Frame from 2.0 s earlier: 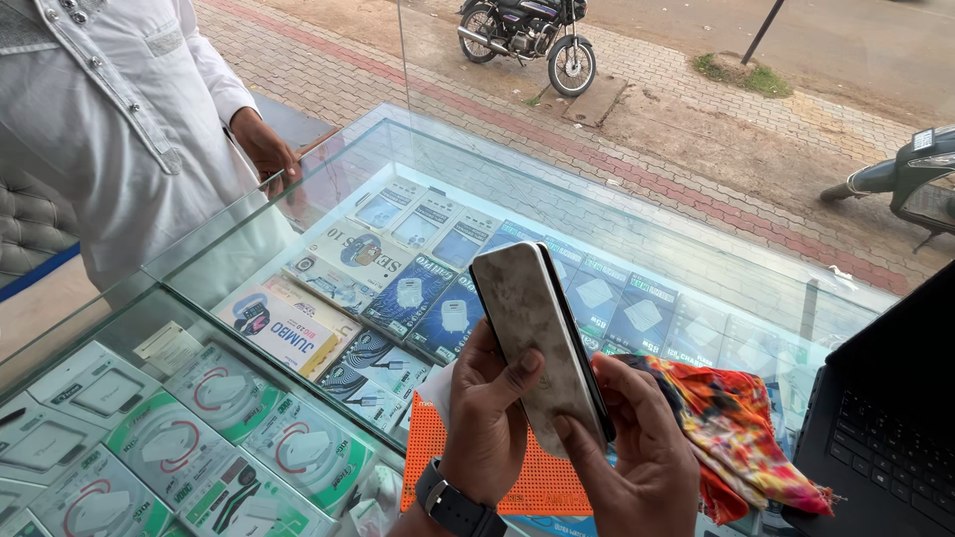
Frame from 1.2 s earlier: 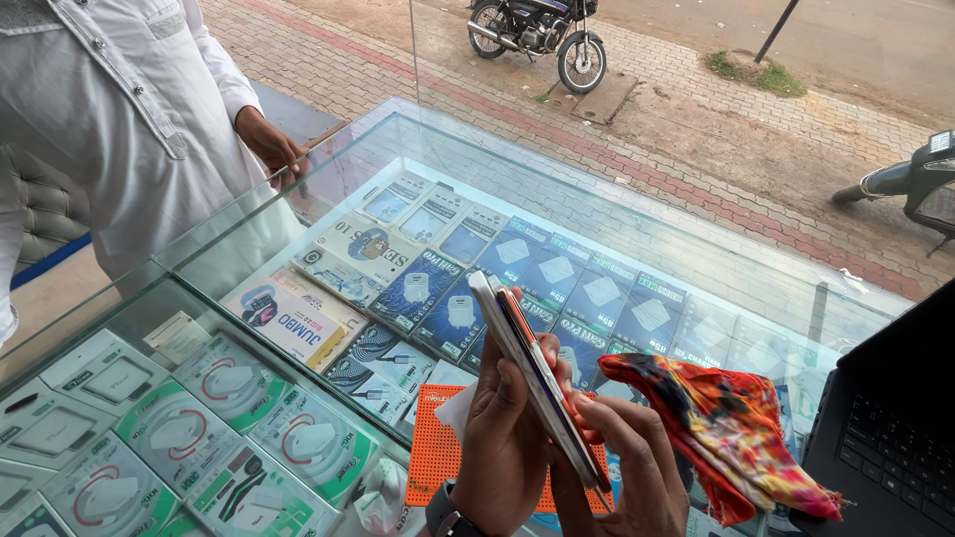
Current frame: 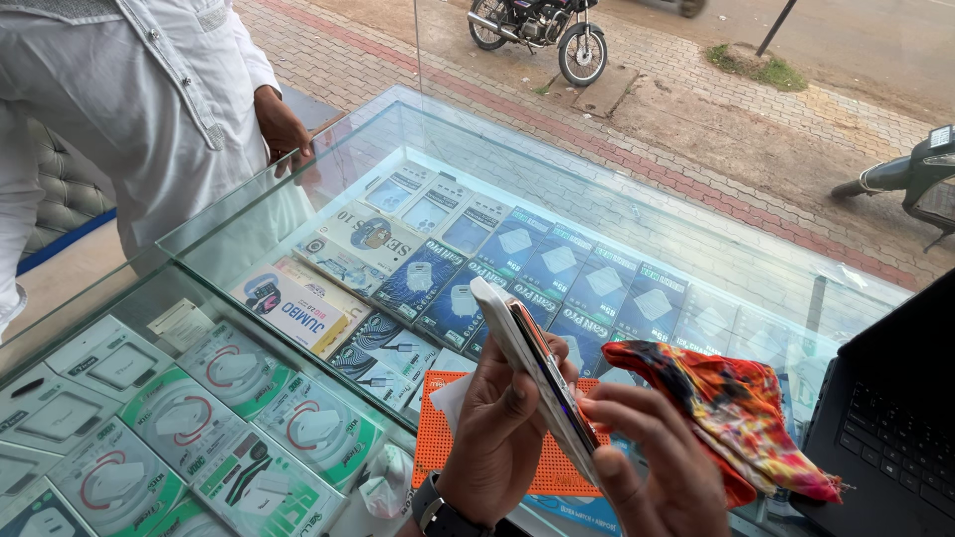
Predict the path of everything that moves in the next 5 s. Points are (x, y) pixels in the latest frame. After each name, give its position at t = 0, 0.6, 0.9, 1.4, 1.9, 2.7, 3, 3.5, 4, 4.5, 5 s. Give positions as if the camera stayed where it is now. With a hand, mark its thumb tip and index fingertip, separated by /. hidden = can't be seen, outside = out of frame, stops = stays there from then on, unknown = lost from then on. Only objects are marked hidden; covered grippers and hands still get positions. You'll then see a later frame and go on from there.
orange smartphone with white UV lamp: (540, 373) (545, 387) (551, 390) (555, 399) (558, 399) (558, 403) (555, 397) (557, 395) (552, 393) stops
left hand: (519, 376)/(540, 324) (521, 384)/(548, 329) (530, 391)/(554, 330) (534, 400)/(563, 339) (539, 399)/(563, 339) (545, 409)/(565, 342) (542, 405)/(558, 335) (541, 402)/(557, 336) (536, 397)/(559, 331) (535, 393)/(555, 334) (540, 390)/(549, 323)
right hand: (601, 446)/(588, 404) (589, 418)/(570, 396) (589, 424)/(577, 396) (591, 429)/(588, 404) (595, 429)/(598, 410) (596, 436)/(604, 422) (614, 427)/(598, 413) (587, 430)/(593, 409) (599, 428)/(601, 415) (586, 431)/(589, 399) (591, 412)/(594, 404)

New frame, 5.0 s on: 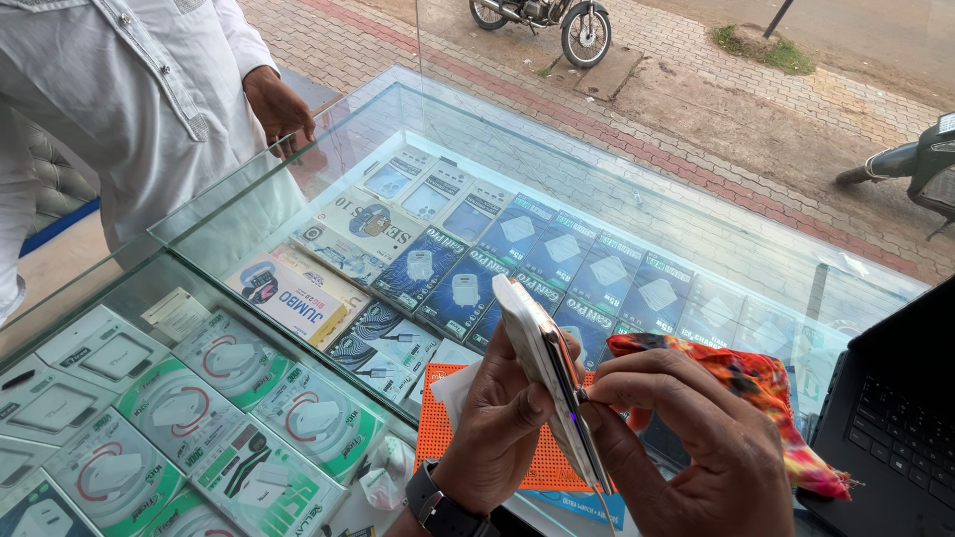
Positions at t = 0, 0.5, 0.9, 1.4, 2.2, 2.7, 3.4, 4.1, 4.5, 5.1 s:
orange smartphone with white UV lamp: (551, 382) (552, 382) (538, 372) (511, 364) (511, 376) (513, 380) (513, 398) (568, 398) (575, 413) (586, 428)
small silvery strip: (582, 395) (580, 400) (580, 411) (614, 398) (586, 415) stops
left hand: (537, 387)/(547, 316) (535, 376)/(548, 320) (517, 356)/(544, 315) (477, 347)/(505, 312) (479, 357)/(508, 319) (477, 360)/(507, 319) (454, 368)/(528, 310) (586, 419)/(537, 327) (605, 409)/(548, 333) (606, 437)/(588, 379)
right hand: (589, 409)/(592, 401) (579, 410)/(590, 394) (584, 432)/(585, 423) (623, 407)/(625, 404) (598, 374)/(600, 375) (589, 478)/(595, 406) (516, 495)/(519, 425) (570, 467)/(602, 393) (581, 480)/(615, 389) (590, 489)/(636, 410)

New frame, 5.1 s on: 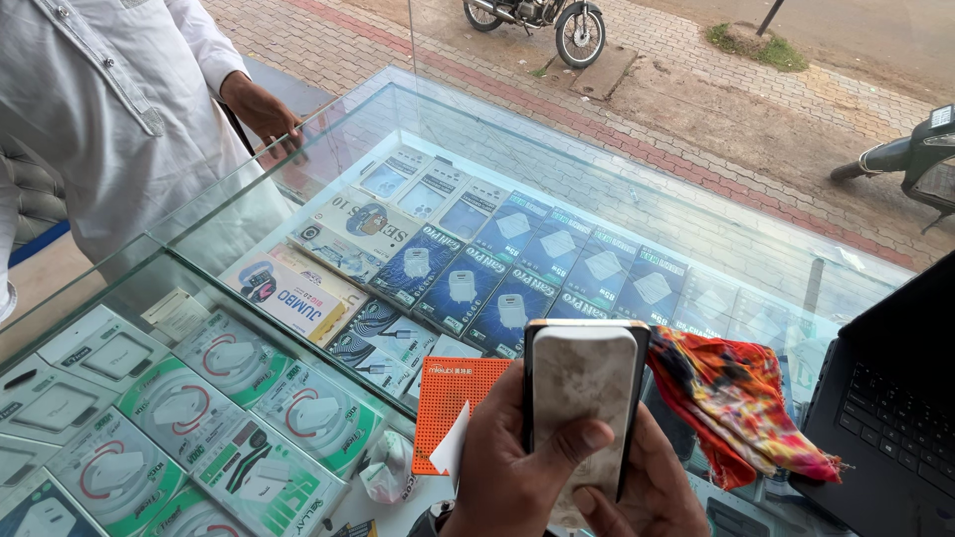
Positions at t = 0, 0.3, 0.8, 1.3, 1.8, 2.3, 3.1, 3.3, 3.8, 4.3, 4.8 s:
orange smartphone with white UV lamp: (583, 418) (604, 417) (631, 497) (624, 515) stops
left hand: (602, 423)/(584, 368) (619, 458)/(597, 386) (602, 507)/(597, 462) (616, 517)/(616, 494) (620, 519)/(599, 495) (614, 517)/(601, 489) (613, 527)/(603, 485) stops
right hand: (588, 479)/(633, 401) (622, 469)/(632, 403) (788, 509)/(754, 455) outside outside outside outside outside outside/(686, 526) outside outside/(684, 533)

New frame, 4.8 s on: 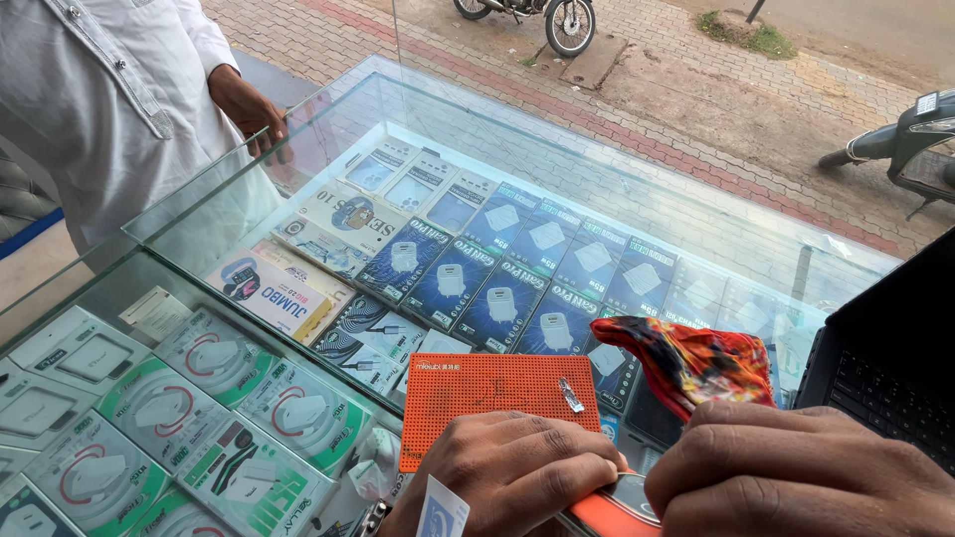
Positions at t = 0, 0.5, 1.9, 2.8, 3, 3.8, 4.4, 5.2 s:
orange smartphone with white UV lamp: (615, 509) (615, 512) (615, 512) (594, 492) (589, 488) (598, 488) (588, 480) (591, 471)
small silvery strip: hidden hidden hidden hidden hidden (674, 508) (674, 494) (674, 475)
left hand: (598, 518)/(594, 471) (595, 524)/(596, 479) (603, 526)/(604, 472) (593, 517)/(592, 458) (599, 515)/(599, 458) (605, 523)/(603, 455) (606, 517)/(604, 452) (589, 517)/(581, 436)
right hand: outside/(673, 523) outside/(667, 533) outside/(682, 509) (673, 499)/(635, 468) (663, 498)/(637, 463) (678, 509)/(683, 473) (681, 534)/(647, 476) (714, 516)/(709, 468)

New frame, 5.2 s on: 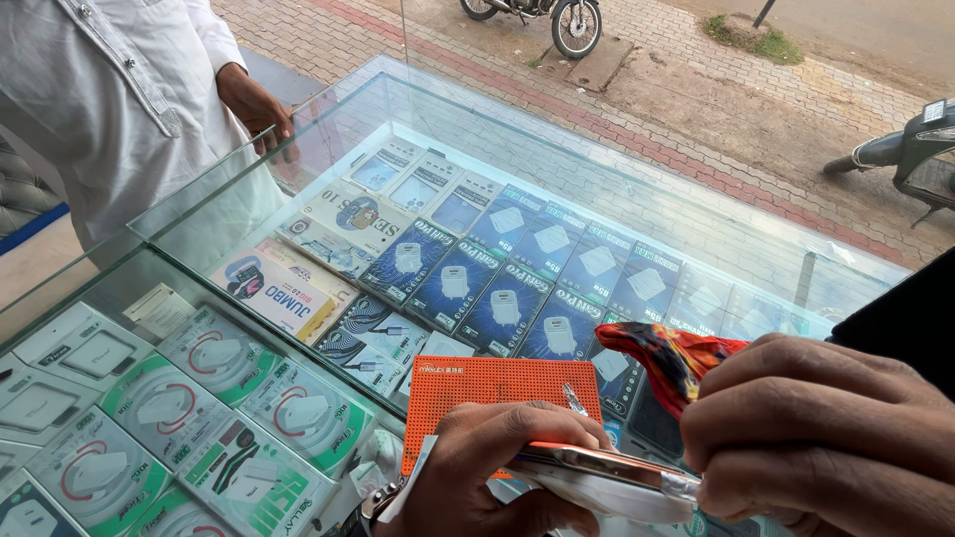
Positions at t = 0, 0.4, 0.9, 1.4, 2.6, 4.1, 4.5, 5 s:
orange smartphone with white UV lamp: (594, 477) (585, 469) (544, 434) (494, 424) (490, 392) (523, 378) (561, 376) (590, 386)
small silvery strip: (679, 485) (695, 486) (744, 445) (583, 400) (573, 379) stops
left hand: (591, 523)/(583, 441) (584, 506)/(572, 429) (534, 477)/(534, 407) (507, 458)/(491, 378) (445, 380)/(462, 352) (542, 358)/(520, 332) (529, 365)/(530, 357) (560, 404)/(553, 322)
right hand: (718, 525)/(714, 477) (732, 524)/(734, 485) (769, 440)/(770, 431) (586, 401)/(594, 405) (542, 497)/(546, 423) (567, 449)/(565, 397) (599, 435)/(607, 378) (618, 419)/(610, 372)

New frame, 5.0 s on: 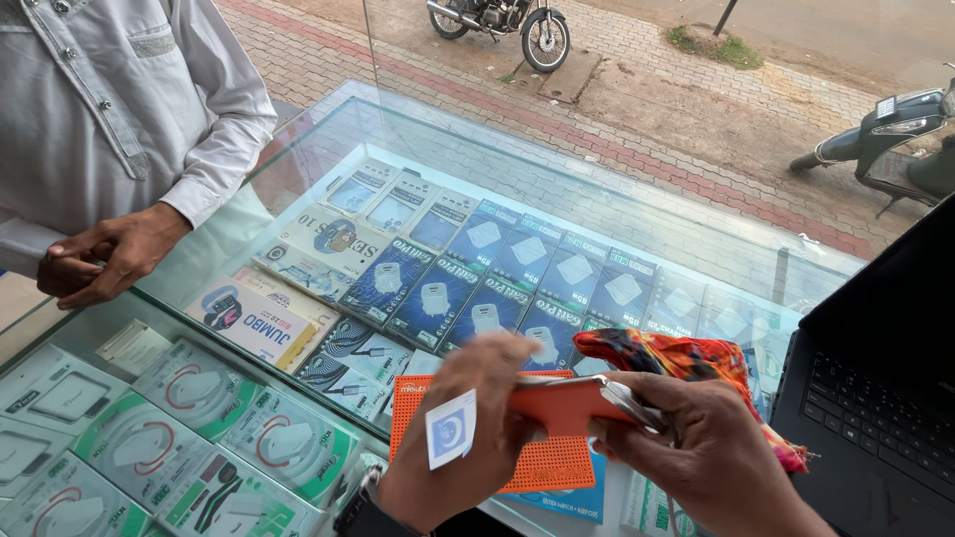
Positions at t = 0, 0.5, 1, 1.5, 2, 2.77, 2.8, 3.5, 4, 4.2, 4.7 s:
orange smartphone with white UV lamp: (575, 404) (569, 405) (577, 399) (571, 400) (574, 420) (576, 429) (577, 427) (571, 420) (562, 421) (561, 419) (552, 414)
small silvery strip: hidden hidden hidden hidden hidden hidden hidden hidden (645, 387) (659, 386) (714, 394)
left hand: (545, 426)/(533, 344) (560, 444)/(559, 384) (563, 443)/(555, 387) (557, 438)/(536, 396) (553, 458)/(534, 411) (550, 474)/(532, 426) (545, 471)/(531, 419) (551, 467)/(531, 403) (560, 453)/(531, 404) (555, 450)/(527, 404) (546, 448)/(522, 397)
right hand: (606, 435)/(595, 388) (611, 408)/(607, 339) (627, 367)/(625, 339) (620, 361)/(615, 342) (625, 371)/(618, 351) (631, 370)/(631, 361) (633, 368)/(632, 359) (643, 390)/(643, 378) (678, 389)/(666, 398) (703, 383)/(687, 393) (798, 404)/(774, 396)

